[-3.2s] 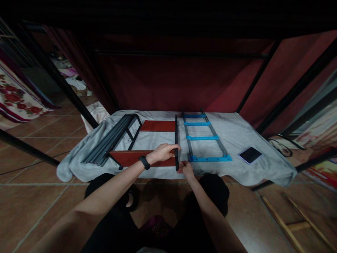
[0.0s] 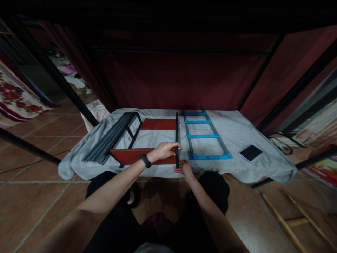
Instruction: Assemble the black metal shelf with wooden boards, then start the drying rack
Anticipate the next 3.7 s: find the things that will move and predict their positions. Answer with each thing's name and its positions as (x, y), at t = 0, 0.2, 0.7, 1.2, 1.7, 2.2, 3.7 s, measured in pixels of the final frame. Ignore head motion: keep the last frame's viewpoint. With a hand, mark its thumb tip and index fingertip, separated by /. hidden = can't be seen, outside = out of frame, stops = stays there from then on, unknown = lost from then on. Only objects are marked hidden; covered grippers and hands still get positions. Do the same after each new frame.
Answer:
right hand: (180, 159)/(179, 160) (179, 159)/(179, 161) (179, 159)/(179, 161) (179, 161)/(179, 161) (178, 160)/(178, 161) (179, 160)/(178, 162) (181, 151)/(179, 152)

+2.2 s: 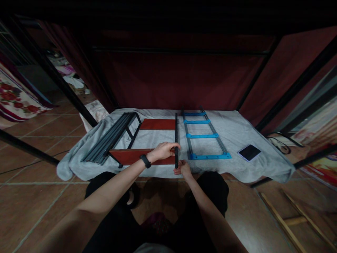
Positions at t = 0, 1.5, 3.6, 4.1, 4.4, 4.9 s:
left hand: (174, 154)/(179, 150) (175, 156)/(180, 146) (108, 147)/(105, 155) stops
right hand: (178, 161)/(178, 162) (180, 152)/(179, 153) unknown

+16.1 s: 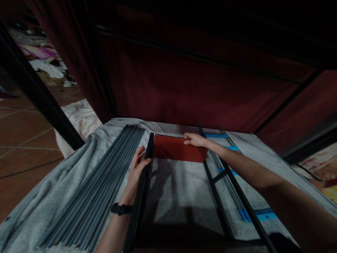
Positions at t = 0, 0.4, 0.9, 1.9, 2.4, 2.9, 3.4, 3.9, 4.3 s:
black metal shelf frame with wooden board: (195, 242) outside (183, 238) (164, 234) (146, 231) stops
red-brown wooden board: (180, 148) (180, 152) (180, 153) (177, 155) (177, 156) (175, 156) stops
left hand: (150, 158)/(145, 147) (151, 160)/(148, 149) (146, 149)/(149, 146) (149, 149)/(153, 143) (135, 173)/(139, 171) (135, 162)/(138, 161) (145, 145)/(148, 145) (145, 144)/(149, 146) (147, 145)/(151, 147)
right hand: (185, 143)/(187, 141) (186, 149)/(188, 148) (182, 148)/(181, 148) (159, 147)/(149, 138) (159, 145)/(150, 142) (159, 145)/(150, 140) (158, 145)/(151, 139) (158, 146)/(151, 138) (158, 145)/(155, 139)

